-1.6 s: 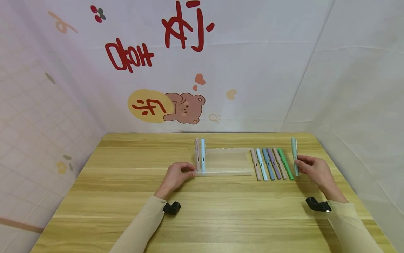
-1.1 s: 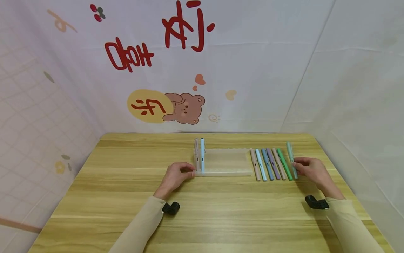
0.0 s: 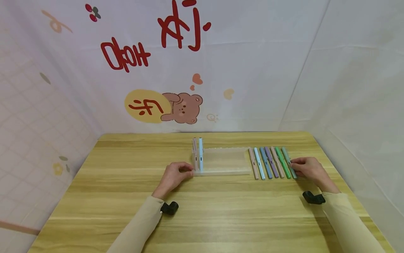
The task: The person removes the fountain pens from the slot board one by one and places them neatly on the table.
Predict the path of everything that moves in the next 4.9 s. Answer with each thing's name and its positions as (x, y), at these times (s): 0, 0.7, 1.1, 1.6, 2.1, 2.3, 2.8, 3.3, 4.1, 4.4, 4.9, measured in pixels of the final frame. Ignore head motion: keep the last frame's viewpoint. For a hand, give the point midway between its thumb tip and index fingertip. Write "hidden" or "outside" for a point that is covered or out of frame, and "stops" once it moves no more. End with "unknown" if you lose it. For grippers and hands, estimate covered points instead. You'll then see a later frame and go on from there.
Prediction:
light blue fountain pen: (201, 155) (201, 155) (201, 155) (201, 155) (201, 155) (201, 155) (201, 154) (201, 154) (202, 153) (203, 151) (207, 148)
right hand: (292, 164) (295, 160) (262, 157) (234, 158) (213, 161) (208, 161) (203, 160) (201, 161) (202, 160) (203, 158) (206, 154)

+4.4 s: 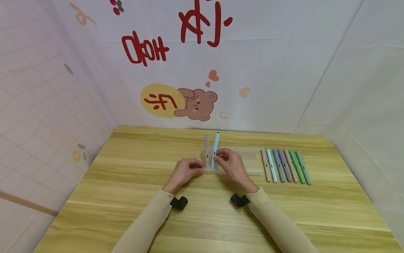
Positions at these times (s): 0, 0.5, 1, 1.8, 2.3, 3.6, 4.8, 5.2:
light blue fountain pen: (215, 150) (219, 147) (226, 145) (247, 147) (263, 151) (298, 156) (316, 162) (315, 163)
right hand: (214, 156) (218, 153) (225, 151) (246, 154) (263, 158) (299, 162) (319, 166) (318, 169)

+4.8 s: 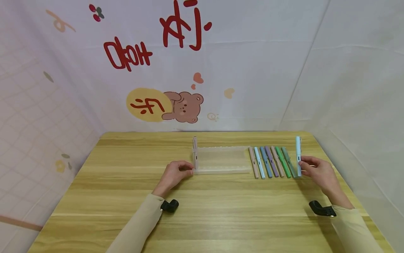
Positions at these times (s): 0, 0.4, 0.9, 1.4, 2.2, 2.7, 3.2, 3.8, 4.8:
light blue fountain pen: (299, 156) (298, 158) (297, 162) (295, 162) stops
right hand: (302, 160) (302, 163) (301, 166) (300, 166) (299, 164) (304, 165) (291, 158) (240, 156) (197, 157)

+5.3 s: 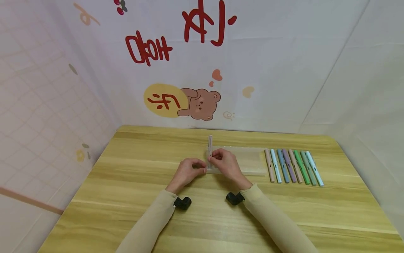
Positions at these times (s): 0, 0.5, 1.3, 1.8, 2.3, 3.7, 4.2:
pale beige fountain pen: (211, 151) (213, 148) (229, 146) (244, 150) (267, 153) (319, 162) (322, 168)
right hand: (210, 158) (212, 153) (228, 150) (245, 155) (268, 158) (324, 164) (328, 169)

